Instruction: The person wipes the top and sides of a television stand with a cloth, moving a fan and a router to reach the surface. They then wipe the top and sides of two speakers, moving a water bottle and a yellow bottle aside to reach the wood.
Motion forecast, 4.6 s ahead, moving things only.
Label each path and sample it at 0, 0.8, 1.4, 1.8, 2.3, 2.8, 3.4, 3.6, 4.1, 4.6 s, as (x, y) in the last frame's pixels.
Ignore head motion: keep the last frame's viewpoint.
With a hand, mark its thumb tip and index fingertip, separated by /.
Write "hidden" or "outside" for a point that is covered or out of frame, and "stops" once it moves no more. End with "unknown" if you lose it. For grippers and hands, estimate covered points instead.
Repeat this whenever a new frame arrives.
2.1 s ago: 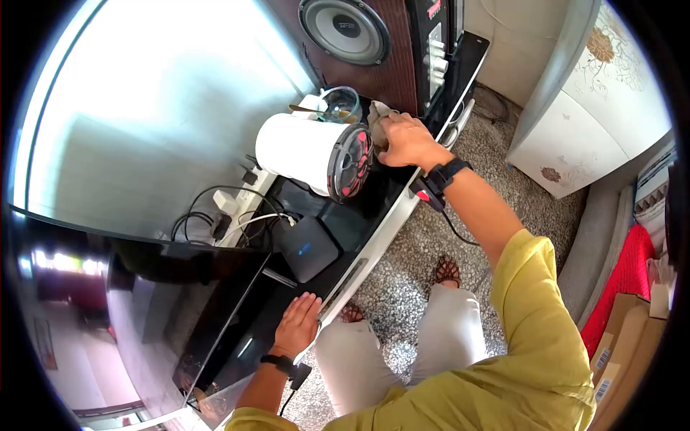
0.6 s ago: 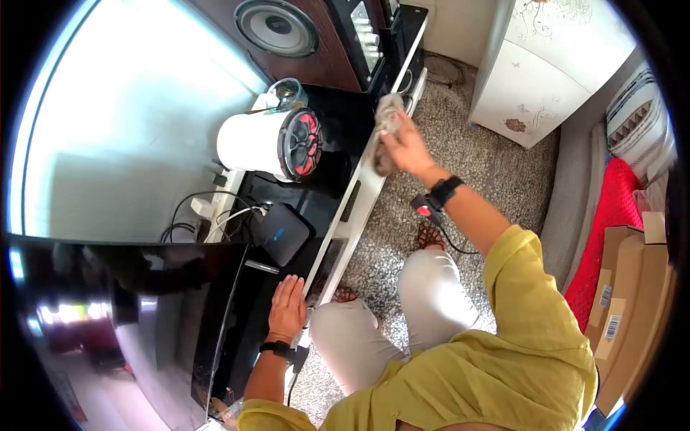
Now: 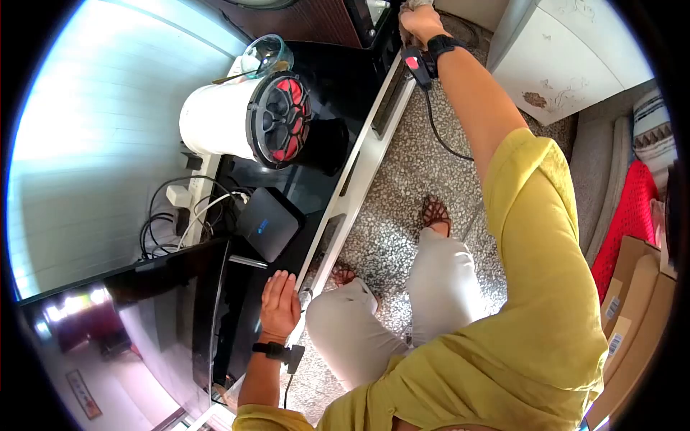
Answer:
gray-brown cleaning cloth: (411, 11) (375, 161) (494, 218) (412, 129) (399, 78) (392, 123) (406, 99) (395, 86) (396, 182) (362, 137)
left hand: (293, 293)/(291, 276) (300, 306)/(296, 284) (360, 203)/(379, 175) (357, 180)/(360, 149) (360, 182)/(358, 154) (362, 182)/(360, 153) (363, 181)/(359, 156) stops
right hand: (398, 14)/(424, 6) (371, 164)/(375, 163) (504, 191)/(493, 187) (426, 120)/(416, 109) (396, 76)/(406, 68) (390, 122)/(392, 120) (408, 90)/(403, 86) (394, 78)/(398, 76) (392, 165)/(392, 169) (367, 157)/(363, 146)

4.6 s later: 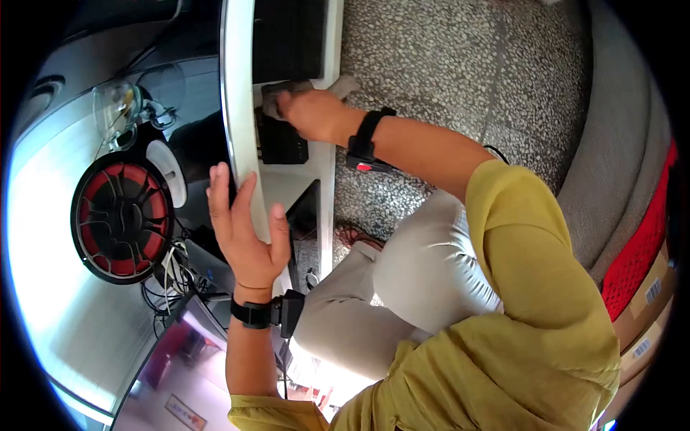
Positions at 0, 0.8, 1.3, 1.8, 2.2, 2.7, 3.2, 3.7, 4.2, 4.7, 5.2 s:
gray-brown cleaning cloth: (282, 97) (303, 90) (324, 115) (318, 160) (328, 83) (334, 34) (321, 149) (319, 183) (303, 181) (289, 179) (365, 156)
left hand: (273, 205)/(250, 176) (273, 207)/(254, 183) (274, 206)/(255, 184) (274, 205)/(254, 185) (275, 206)/(256, 184) (273, 206)/(256, 185) (275, 205)/(257, 186) (276, 207)/(261, 186) (273, 207)/(255, 186) (272, 205)/(257, 184) (266, 220)/(255, 185)
right hand: (299, 120)/(290, 106) (311, 104)/(306, 88) (334, 141)/(332, 134) (335, 169)/(329, 166) (344, 93)/(343, 84) (341, 45)/(340, 36) (334, 160)/(329, 152) (310, 182)/(310, 180) (252, 211)/(254, 205) (296, 191)/(302, 188) (359, 152)/(364, 151)

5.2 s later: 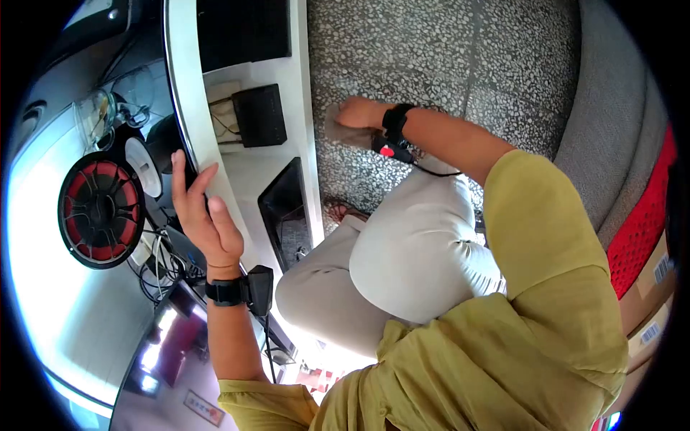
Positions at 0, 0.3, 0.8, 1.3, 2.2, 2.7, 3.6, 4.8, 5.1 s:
gray-brown cleaning cloth: (343, 129) (307, 139) (300, 148) (286, 74) (288, 171) (300, 168) (320, 162) (325, 409) (352, 407)
right hand: (336, 126)/(343, 124) (291, 138)/(301, 136) (319, 150)/(304, 143) (303, 86)/(299, 77) (271, 172)/(279, 164) (339, 135)/(341, 132) (314, 162)/(311, 158) (292, 422)/(287, 404) (331, 419)/(334, 408)

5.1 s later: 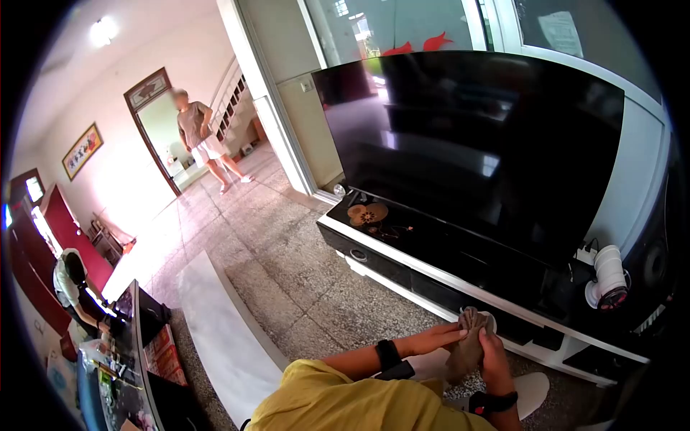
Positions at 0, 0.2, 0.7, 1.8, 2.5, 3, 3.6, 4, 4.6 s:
gray-brown cleaning cloth: (467, 345) (467, 346) (518, 342) (547, 359) (550, 366) (554, 388) (616, 380) (627, 341) (638, 347)
left hand: (463, 332)/(469, 328) (466, 333)/(473, 327) (501, 315)/(506, 310) (545, 341)/(545, 345) (564, 345)/(564, 356) (534, 355)/(538, 354) (536, 353)/(549, 344) (545, 347)/(557, 339) (585, 339)/(597, 334)
right hand: (486, 329)/(471, 326) (484, 333)/(473, 329) (537, 346)/(528, 345) (561, 362)/(550, 373) (561, 372)/(562, 358) (566, 389)/(566, 382) (624, 378)/(625, 372) (613, 350)/(621, 338) (628, 351)/(634, 342)

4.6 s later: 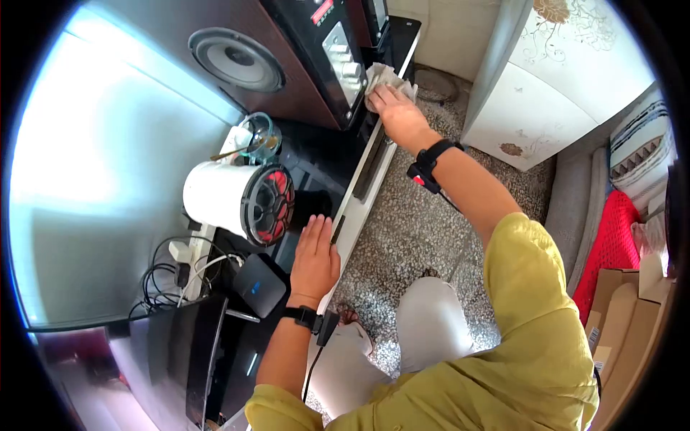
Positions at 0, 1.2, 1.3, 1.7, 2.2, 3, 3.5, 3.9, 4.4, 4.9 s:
gray-brown cleaning cloth: (386, 83) (396, 49) (403, 49) (439, 54) (395, 41) (405, 31) (384, 87) (344, 179) (301, 313) (388, 306)
left hand: (332, 247)/(328, 220) (343, 249)/(332, 218) (344, 249)/(333, 218) (344, 249)/(332, 217) (343, 249)/(330, 218) (347, 251)/(329, 217) (348, 254)/(330, 221) (343, 253)/(328, 226) (330, 369)/(331, 358) (325, 378)/(324, 373)
right hand: (383, 110)/(372, 95) (395, 64)/(394, 57) (408, 66)/(408, 61) (417, 60)/(427, 53) (390, 63)/(393, 53) (397, 45)/(403, 39) (377, 110)/(378, 104) (340, 211)/(339, 210) (314, 333)/(314, 330) (398, 293)/(380, 286)

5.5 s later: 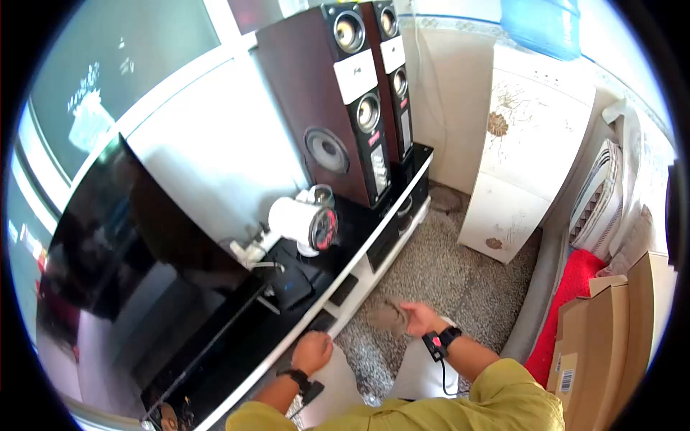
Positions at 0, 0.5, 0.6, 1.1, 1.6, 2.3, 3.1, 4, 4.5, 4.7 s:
gray-brown cleaning cloth: (388, 316) (383, 315) (385, 313) (391, 313) (395, 315) (396, 313) (390, 314) (416, 312) (407, 309) (407, 308)
left hand: (330, 342)/(328, 341) (333, 341)/(329, 328) (332, 341)/(328, 328) (331, 340)/(325, 333) (344, 343)/(342, 339) (327, 353)/(325, 350) (318, 351)/(317, 347) (353, 332)/(350, 332) (346, 324)/(342, 325) (344, 322)/(343, 320)
right hand: (400, 303)/(389, 301) (389, 301)/(378, 303) (391, 301)/(379, 303) (397, 299)/(385, 302) (405, 303)/(393, 303) (408, 297)/(394, 298) (401, 299)/(388, 298) (428, 298)/(416, 298) (418, 298)/(407, 298) (418, 299)/(409, 299)

